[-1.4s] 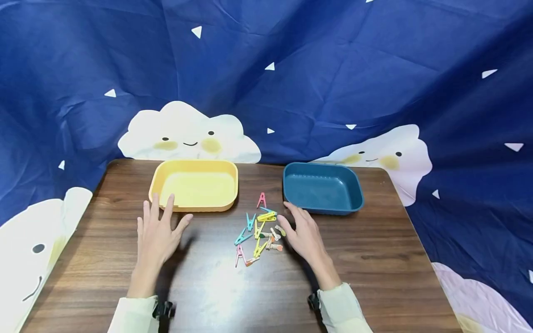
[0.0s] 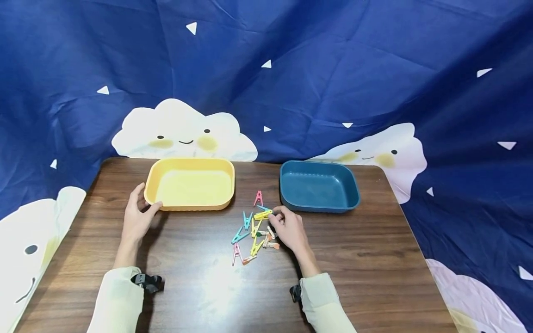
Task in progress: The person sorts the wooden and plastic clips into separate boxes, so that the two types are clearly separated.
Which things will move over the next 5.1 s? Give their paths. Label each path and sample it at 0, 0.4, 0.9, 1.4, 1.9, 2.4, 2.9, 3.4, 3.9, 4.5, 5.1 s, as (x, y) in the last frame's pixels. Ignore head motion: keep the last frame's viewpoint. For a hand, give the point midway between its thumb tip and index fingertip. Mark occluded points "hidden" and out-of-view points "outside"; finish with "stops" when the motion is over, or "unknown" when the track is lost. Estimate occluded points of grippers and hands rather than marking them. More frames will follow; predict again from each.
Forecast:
yellow plastic clip: (262, 216) (262, 216) (262, 216) (262, 216) (261, 215) (257, 213) (251, 207) (245, 199) (235, 194) (228, 192) (223, 192)
right hand: (277, 213) (275, 211) (275, 210) (275, 211) (275, 211) (271, 208) (266, 202) (259, 195) (248, 189) (242, 186) (235, 186)

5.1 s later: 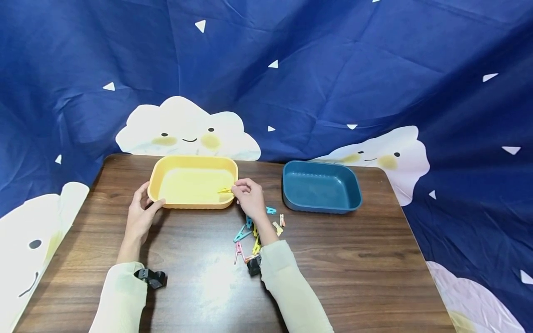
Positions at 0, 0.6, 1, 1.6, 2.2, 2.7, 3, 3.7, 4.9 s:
yellow plastic clip: (226, 191) (223, 194) (213, 196) stops
light blue plastic clip: (270, 211) (270, 211) (270, 211) (270, 211) (269, 210) (269, 209) (269, 209) (266, 207) (256, 196)
right hand: (239, 185) (237, 188) (238, 189) (245, 192) (263, 198) (270, 203) (272, 205) (270, 208) (261, 196)

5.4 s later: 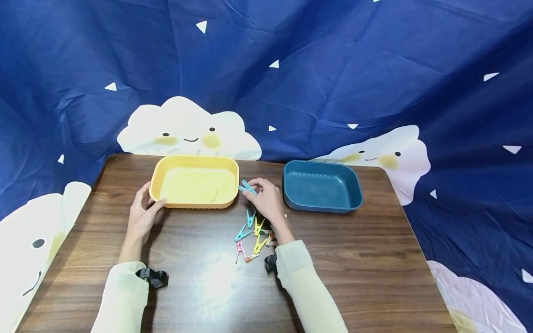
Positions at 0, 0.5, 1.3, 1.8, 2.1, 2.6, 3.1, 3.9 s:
light blue plastic clip: (248, 188) (238, 184) (219, 182) (209, 184) (205, 186) (202, 189) (200, 195) (200, 195)
right hand: (252, 188) (242, 185) (224, 182) (214, 184) (210, 185) (209, 189) (211, 189) (212, 179)

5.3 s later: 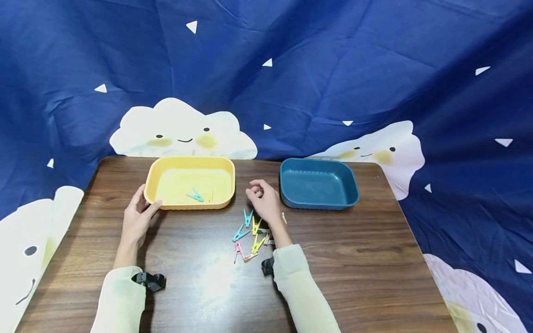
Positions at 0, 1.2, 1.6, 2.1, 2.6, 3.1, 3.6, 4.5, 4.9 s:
red plastic clip: hidden (259, 193) (258, 194) (259, 193) (256, 193) (253, 188) (247, 183) (232, 177) (218, 178)
right hand: (255, 187) (261, 191) (262, 194) (263, 192) (260, 192) (257, 187) (251, 182) (236, 177) (222, 179)

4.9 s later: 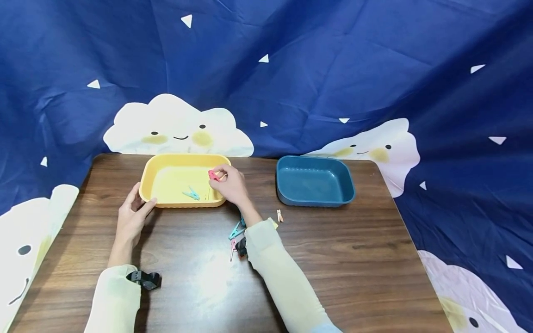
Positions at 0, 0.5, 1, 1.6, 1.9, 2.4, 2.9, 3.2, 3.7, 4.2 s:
red plastic clip: (214, 176) (203, 182) (196, 185) (197, 191) stops
right hand: (218, 177) (207, 182) (203, 186) (203, 181) (206, 180) (222, 177) (250, 192) (253, 202) (253, 213) (256, 212)

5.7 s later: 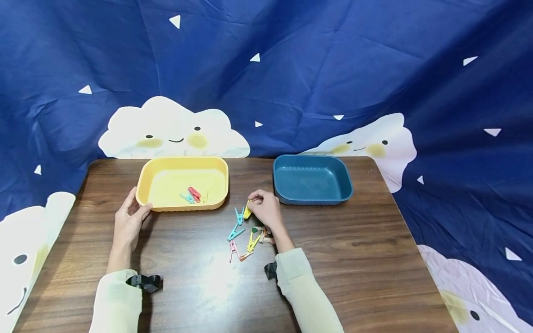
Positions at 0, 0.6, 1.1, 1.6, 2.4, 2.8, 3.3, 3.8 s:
yellow plastic clip: (247, 211) (235, 196) (222, 193) (210, 194) (199, 195) (194, 196) stops
right hand: (256, 202) (244, 187) (231, 183) (218, 182) (207, 185) (202, 188) (201, 188) (213, 186)

